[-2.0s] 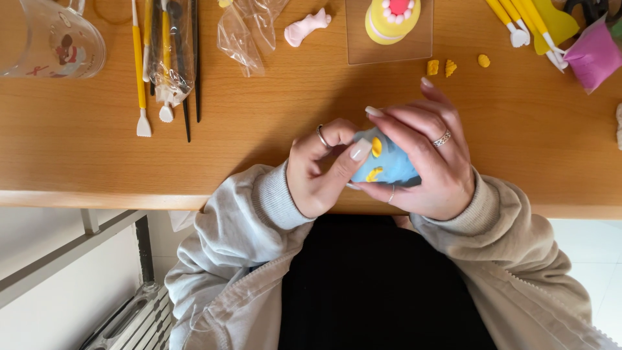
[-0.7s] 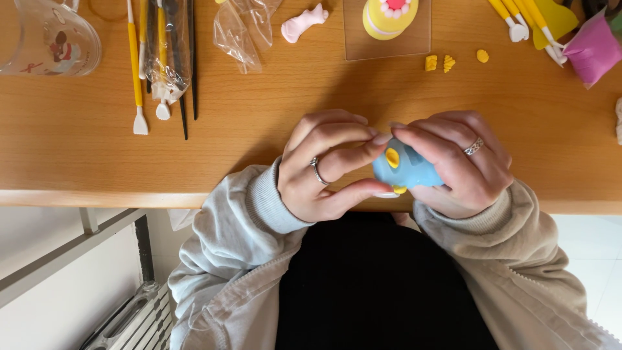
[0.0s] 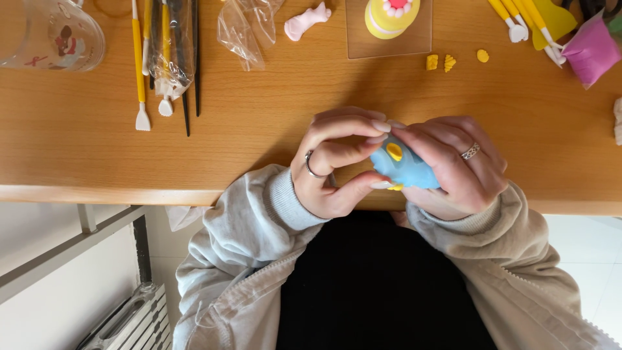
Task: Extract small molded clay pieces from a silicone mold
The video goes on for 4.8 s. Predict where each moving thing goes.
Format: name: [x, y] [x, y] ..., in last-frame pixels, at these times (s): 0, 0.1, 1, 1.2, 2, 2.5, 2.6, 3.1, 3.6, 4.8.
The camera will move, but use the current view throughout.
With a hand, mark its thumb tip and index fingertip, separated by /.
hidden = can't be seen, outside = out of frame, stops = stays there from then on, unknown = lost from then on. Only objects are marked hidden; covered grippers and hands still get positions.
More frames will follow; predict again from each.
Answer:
light blue silicone mold: [405, 163] [405, 163] [408, 157] [407, 156] [399, 158] [380, 154] [378, 152] [375, 140] [386, 137] [399, 138]
yellow oval clay piece: [394, 152] [394, 153] [392, 144] [390, 142] [376, 141] [368, 141] [366, 138] [358, 112] hidden [332, 76]
yellow croissant-shaped clay piece: [396, 187] [398, 187] [397, 178] [394, 178] [387, 180] [369, 170] [367, 168] [367, 158] [377, 153] [390, 151]
left hand: [381, 180]/[373, 146] [384, 183]/[373, 148] [380, 173]/[377, 147] [380, 162]/[386, 152] [373, 170]/[379, 145] [369, 146]/[368, 130] [367, 140]/[367, 130] [353, 105]/[357, 104] [339, 76]/[335, 80] [356, 149]/[363, 131]
right hand: [393, 146]/[398, 125] [397, 146]/[400, 127] [391, 138]/[399, 116] [406, 135]/[401, 116] [393, 140]/[398, 120] [373, 141]/[378, 119] [374, 137]/[376, 116] [374, 130]/[377, 110] [372, 143]/[383, 101] [368, 147]/[392, 104]

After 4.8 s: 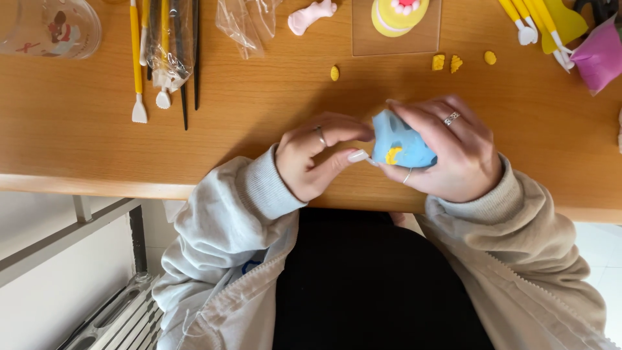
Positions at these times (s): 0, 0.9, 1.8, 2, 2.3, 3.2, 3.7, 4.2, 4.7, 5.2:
light blue silicone mold: [403, 141] [415, 139] [427, 130] [433, 131] [433, 133] [434, 136] [412, 132] [393, 130] stops
yellow croissant-shaped clay piece: [393, 155] hidden [425, 152] [424, 156] [435, 160] [446, 164] [414, 149] [403, 144] [394, 141] [394, 134]
left hand: [359, 152]/[367, 133] [398, 180]/[410, 153] [401, 197]/[411, 154] [402, 207]/[423, 172] [401, 206]/[416, 166] [403, 209]/[419, 177] [402, 158]/[418, 126] [395, 154]/[404, 124] [390, 153]/[392, 121] [387, 159]/[384, 93]
right hand: [371, 149]/[397, 107] [413, 124]/[416, 103] [414, 121]/[436, 101] [422, 125]/[438, 101] [416, 127]/[442, 106] [407, 141]/[440, 108] [387, 144]/[414, 118] [373, 143]/[394, 100] [415, 129]/[402, 116] [405, 134]/[403, 129]

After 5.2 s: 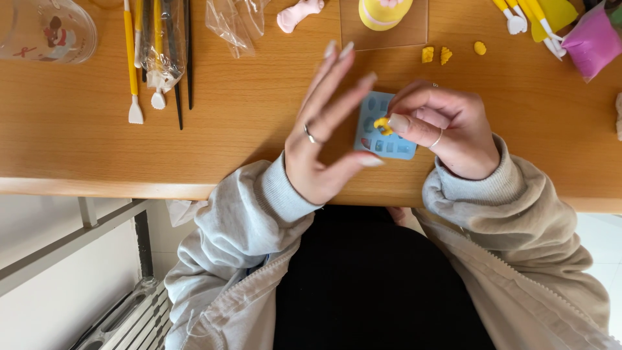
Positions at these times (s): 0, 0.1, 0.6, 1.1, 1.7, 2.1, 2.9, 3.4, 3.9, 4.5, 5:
yellow oval clay piece: [325, 69] [325, 69] [325, 69] [325, 69] [325, 69] [325, 69] [325, 69] [325, 69] [321, 65] [321, 64] [405, 70]
yellow croissant-shaped clay piece: [383, 125] [377, 130] [374, 123] [380, 136] [454, 93] [466, 62] [460, 50] stops
left hand: [372, 147]/[367, 82] [331, 113]/[363, 61] [330, 84]/[390, 67] [331, 88]/[395, 71] [296, 86]/[348, 50] [282, 84]/[330, 45] [212, 91]/[221, 54] [203, 107]/[217, 70] [200, 109]/[217, 70] stops
right hand: [393, 125]/[392, 120] [386, 129]/[388, 123] [392, 114]/[392, 98] [383, 139]/[379, 122] [445, 94]/[456, 75] [466, 56]/[472, 39] [425, 77]/[440, 43] [320, 74]/[316, 49] [315, 63]/[313, 50] [317, 64]/[313, 47] [397, 75]/[412, 53]

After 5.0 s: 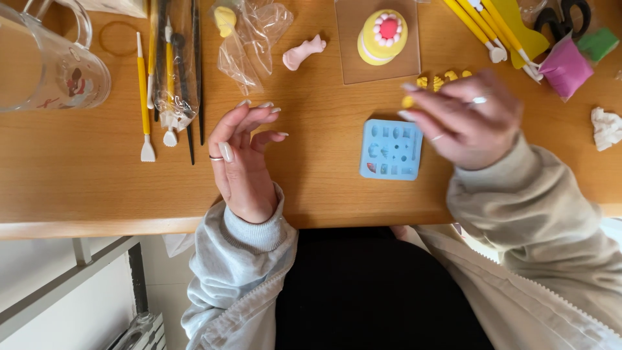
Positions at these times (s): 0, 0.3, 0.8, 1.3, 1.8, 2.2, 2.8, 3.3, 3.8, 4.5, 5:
light blue silicone mold: [391, 150] [391, 150] [391, 150] [391, 150] [391, 150] [391, 150] [392, 156] [366, 147] [364, 157] stops
yellow oval clay piece: [407, 101] [495, 76] [481, 76] [479, 78] stops
clear plastic wrapper: [250, 44] [250, 44] [250, 44] [250, 44] [250, 44] [250, 44] [250, 44] [250, 44] [250, 44] [264, 47] [265, 57]
left hand: [225, 150]/[243, 111] [227, 146]/[243, 109] [234, 143]/[243, 106] [231, 142]/[242, 106] [232, 143]/[242, 105] [236, 142]/[247, 105] [383, 164]/[380, 125] [359, 119]/[356, 101] [222, 36]/[215, 21] [227, 25]/[241, 6] [233, 45]/[217, 39]
right hand: [401, 106]/[415, 88] [493, 77]/[506, 64] [482, 75]/[490, 61] [480, 78]/[490, 60] [507, 84]/[513, 55] [385, 194]/[396, 124] [379, 197]/[408, 150] [413, 188]/[427, 123] [418, 180]/[424, 132] [395, 194]/[388, 161] [403, 186]/[396, 151]

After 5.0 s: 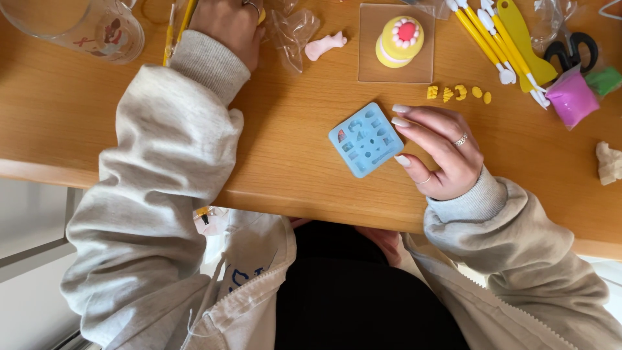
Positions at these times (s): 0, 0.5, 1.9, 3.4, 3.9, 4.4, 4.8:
pale yellow clay lump: [261, 15] outside [388, 115] [385, 106] [385, 109] [336, 29] [336, 29]
clear plastic wrapper: [290, 37] [293, 18] [293, 18] [293, 18] [293, 18] hidden hidden
left hand: [262, 28]/[248, 21] outside [388, 111]/[385, 125] [393, 107]/[388, 106] [387, 99]/[385, 113] [321, 19]/[331, 38] [320, 18]/[335, 37]
right hand: [403, 156]/[400, 123] [394, 148]/[388, 122] [392, 120]/[398, 116] [409, 100]/[405, 103] [408, 112]/[406, 111] [395, 108]/[398, 90] [396, 106]/[399, 92]

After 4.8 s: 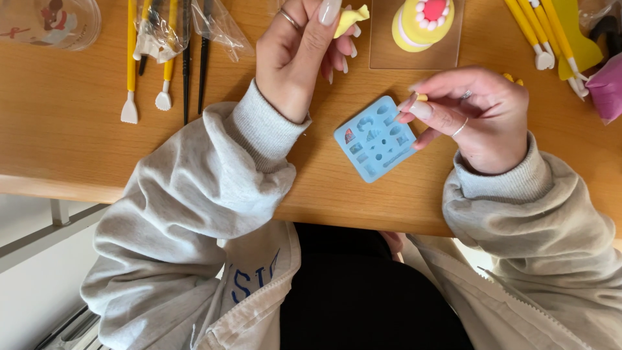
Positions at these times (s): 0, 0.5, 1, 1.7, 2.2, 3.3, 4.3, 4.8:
tiny pale yellow clay bit: [422, 98] [410, 121] [407, 100] [406, 117] [410, 116] [402, 100] [388, 104] [381, 106]
right hand: [416, 110]/[421, 93] [412, 109]/[425, 103] [412, 101]/[416, 95] [410, 108]/[418, 108] [413, 109]/[419, 116] [405, 108]/[410, 98] [380, 120]/[374, 101] [399, 124]/[383, 94]

